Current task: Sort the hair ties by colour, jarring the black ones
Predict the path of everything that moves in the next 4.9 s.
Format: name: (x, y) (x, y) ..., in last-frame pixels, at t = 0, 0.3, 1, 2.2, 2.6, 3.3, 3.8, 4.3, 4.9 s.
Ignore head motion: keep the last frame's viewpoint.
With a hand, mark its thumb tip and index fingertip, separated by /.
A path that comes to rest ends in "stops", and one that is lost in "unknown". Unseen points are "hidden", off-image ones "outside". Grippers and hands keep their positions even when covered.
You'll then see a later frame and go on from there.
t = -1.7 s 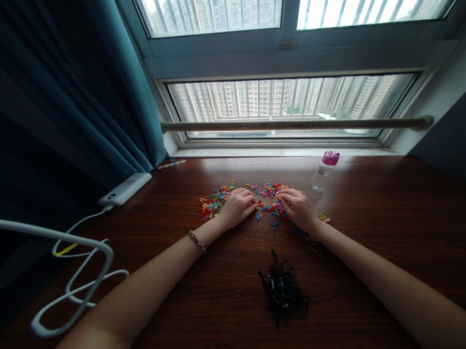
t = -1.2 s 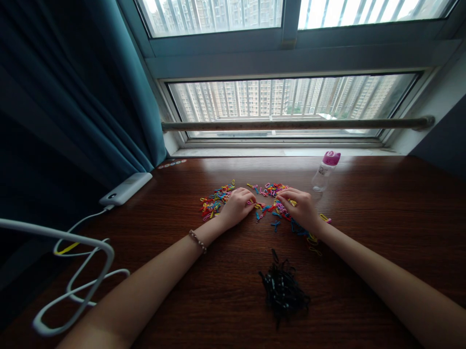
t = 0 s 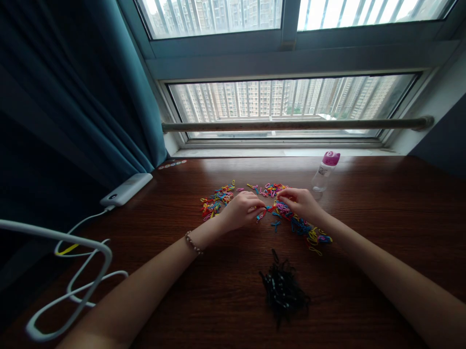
black hair tie: (265, 207) (278, 238) hidden hidden hidden hidden hidden hidden hidden
left hand: (265, 210)/(266, 212) (278, 239)/(275, 242) (250, 199)/(254, 197) (241, 197)/(243, 206) (253, 202)/(263, 193) (258, 204)/(263, 189) (257, 205)/(266, 198) (258, 206)/(265, 201) (252, 199)/(259, 193)
right hand: (278, 198)/(275, 199) (271, 210)/(267, 194) (273, 209)/(267, 202) (276, 203)/(272, 198) (275, 205)/(266, 205) (271, 195)/(262, 186) (278, 198)/(270, 201) (282, 192)/(274, 193) (273, 203)/(260, 201)

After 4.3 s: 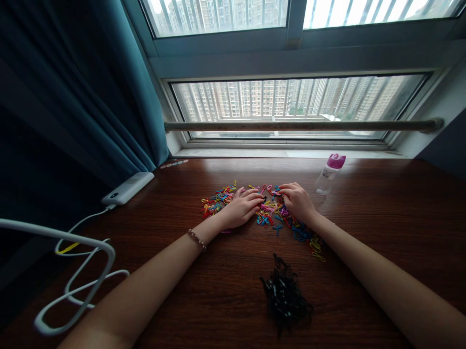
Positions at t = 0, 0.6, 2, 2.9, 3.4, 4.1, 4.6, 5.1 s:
left hand: (260, 208)/(267, 203) (254, 200)/(261, 195) (277, 263)/(280, 262) (265, 214)/(271, 197) (258, 201)/(256, 200) (274, 230)/(279, 210) (263, 207)/(259, 205) (265, 210)/(263, 206)
right hand: (285, 194)/(276, 195) (276, 206)/(262, 203) (283, 207)/(278, 210) (283, 200)/(271, 202) (286, 237)/(278, 234) (293, 184)/(284, 183) (288, 184)/(279, 183) (286, 198)/(282, 196)

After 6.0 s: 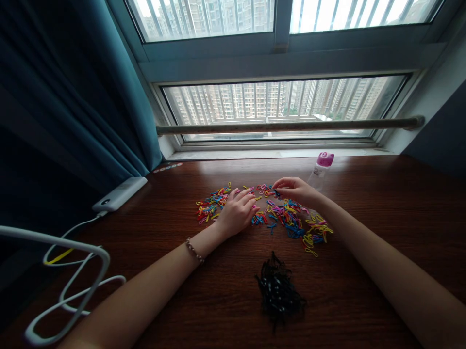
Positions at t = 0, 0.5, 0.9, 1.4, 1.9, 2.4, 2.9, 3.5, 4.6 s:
black hair tie: hidden hidden (250, 201) (272, 257) (281, 277) hidden hidden hidden hidden
left hand: (257, 209)/(258, 203) (260, 211)/(258, 206) (252, 203)/(252, 206) (269, 256)/(261, 258) (279, 287)/(268, 277) (261, 219)/(269, 209) (257, 209)/(261, 202) (261, 214)/(262, 205) (260, 213)/(266, 204)
right hand: (277, 192)/(273, 189) (264, 205)/(261, 196) (268, 200)/(266, 193) (267, 204)/(255, 203) (275, 201)/(263, 196) (287, 186)/(282, 185) (280, 181)/(274, 182) (282, 182)/(280, 190) (281, 180)/(281, 193)

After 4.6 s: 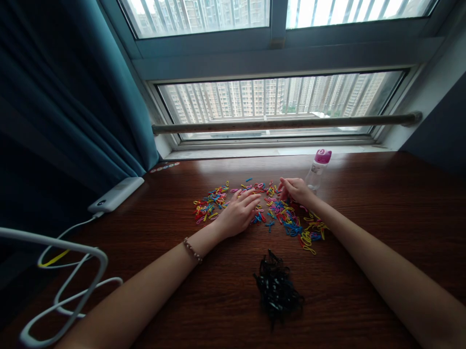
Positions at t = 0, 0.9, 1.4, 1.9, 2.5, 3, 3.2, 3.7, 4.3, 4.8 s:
pile of colourful hair ties: (265, 205) (267, 204) (263, 202) (266, 204) (265, 201) (266, 203) (267, 204) (267, 204) (263, 206) (252, 204)
left hand: (257, 212)/(264, 202) (262, 220)/(270, 210) (270, 242)/(286, 227) (267, 224)/(268, 212) (270, 235)/(279, 221) (268, 227)/(272, 208) (268, 224)/(269, 203) (268, 224)/(270, 208) (239, 195)/(234, 182) (220, 232)/(208, 197)
right hand: (279, 178)/(279, 191) (285, 174)/(284, 190) (288, 169)/(280, 182) (280, 180)/(284, 200) (277, 182)/(275, 196) (286, 171)/(281, 185) (278, 178)/(278, 194) (280, 178)/(277, 188) (294, 198)/(291, 196) (279, 224)/(283, 201)

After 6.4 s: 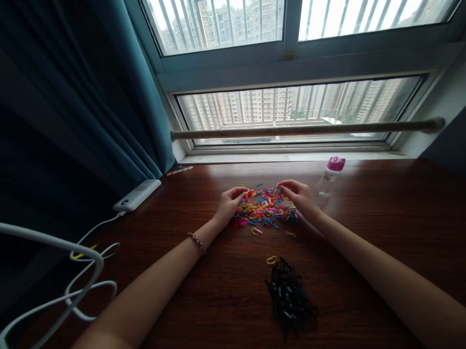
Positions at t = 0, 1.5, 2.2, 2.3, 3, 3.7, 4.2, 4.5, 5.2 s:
left hand: (248, 195)/(248, 191) (257, 220)/(262, 205) (250, 201)/(252, 199) (249, 200)/(251, 199) (241, 194)/(232, 188) (259, 213)/(261, 208) (246, 194)/(247, 192) (243, 192)/(243, 188) (239, 217)/(240, 202)
right hand: (280, 187)/(279, 187) (287, 185)/(285, 187) (271, 253)/(270, 247) (271, 262)/(270, 258) (285, 190)/(282, 188) (266, 215)/(260, 215) (287, 180)/(285, 180) (292, 175)/(291, 178) (289, 223)/(279, 205)

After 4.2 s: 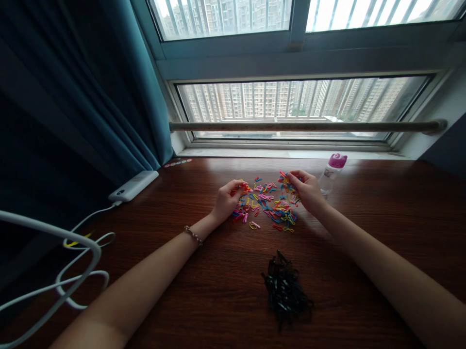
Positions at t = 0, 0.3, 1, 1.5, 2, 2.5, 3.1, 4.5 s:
pile of colourful hair ties: (267, 202) (267, 202) (264, 204) (265, 201) (267, 203) (268, 205) (266, 205) (256, 207)
left hand: (245, 188)/(247, 186) (242, 185)/(243, 182) (237, 210)/(238, 196) (254, 198)/(256, 194) (255, 192)/(258, 183) (255, 197)/(258, 192) (253, 196)/(254, 191) (262, 178)/(271, 184)
right hand: (288, 175)/(286, 176) (294, 170)/(292, 173) (287, 218)/(278, 201) (276, 192)/(270, 184) (280, 185)/(273, 178) (276, 187)/(280, 187) (275, 193)/(271, 191) (262, 219)/(254, 204)

